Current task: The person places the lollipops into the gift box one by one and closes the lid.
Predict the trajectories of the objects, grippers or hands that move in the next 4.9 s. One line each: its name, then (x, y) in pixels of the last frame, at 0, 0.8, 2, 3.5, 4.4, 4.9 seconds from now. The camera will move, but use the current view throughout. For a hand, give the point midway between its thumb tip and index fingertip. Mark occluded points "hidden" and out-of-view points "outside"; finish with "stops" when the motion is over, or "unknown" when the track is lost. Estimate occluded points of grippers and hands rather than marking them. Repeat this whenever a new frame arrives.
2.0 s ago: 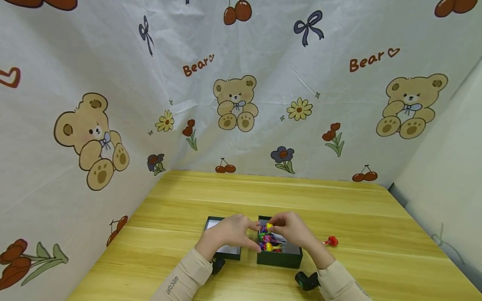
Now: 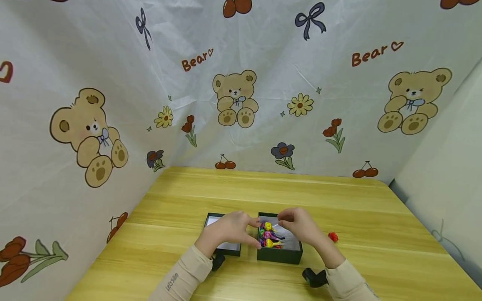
red lollipop: (333, 237) hidden (330, 238) (329, 233) (327, 230) (322, 225)
right hand: (281, 223) (303, 221) (337, 233) (332, 233) (329, 228) (323, 225)

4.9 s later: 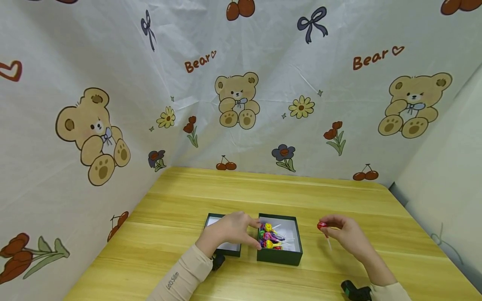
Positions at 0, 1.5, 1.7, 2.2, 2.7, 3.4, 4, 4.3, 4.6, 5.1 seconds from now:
red lollipop: (322, 227) (294, 224) (290, 224) (279, 223) (277, 227) (276, 230) stops
right hand: (323, 226) (296, 226) (292, 226) (283, 224) (280, 229) (278, 231) stops

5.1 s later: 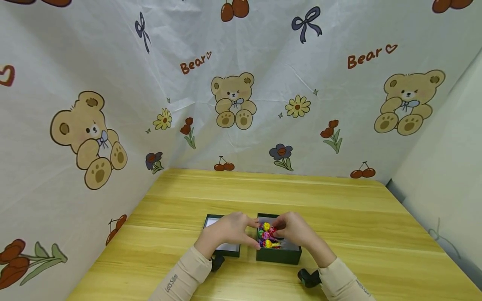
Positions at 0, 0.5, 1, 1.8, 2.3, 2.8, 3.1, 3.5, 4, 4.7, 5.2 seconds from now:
dark green gift box lid: (221, 235) (221, 235) (221, 235) (221, 235) (221, 235) (229, 211) (250, 196) (266, 197) (281, 208) (283, 220) (282, 228)
left hand: (265, 239) (258, 232) (215, 221) (208, 227) (212, 228) (222, 193) (234, 182) (245, 193) (260, 204) (265, 224) (266, 237)
right hand: (275, 234) (270, 224) (243, 226) (231, 234) (229, 237) (248, 209) (272, 193) (294, 195) (307, 213) (306, 229) (304, 242)

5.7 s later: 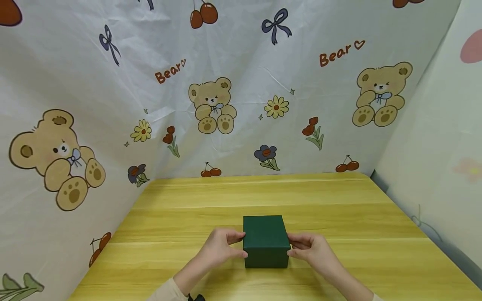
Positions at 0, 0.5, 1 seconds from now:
right hand: (289, 245) (289, 252) (290, 256)

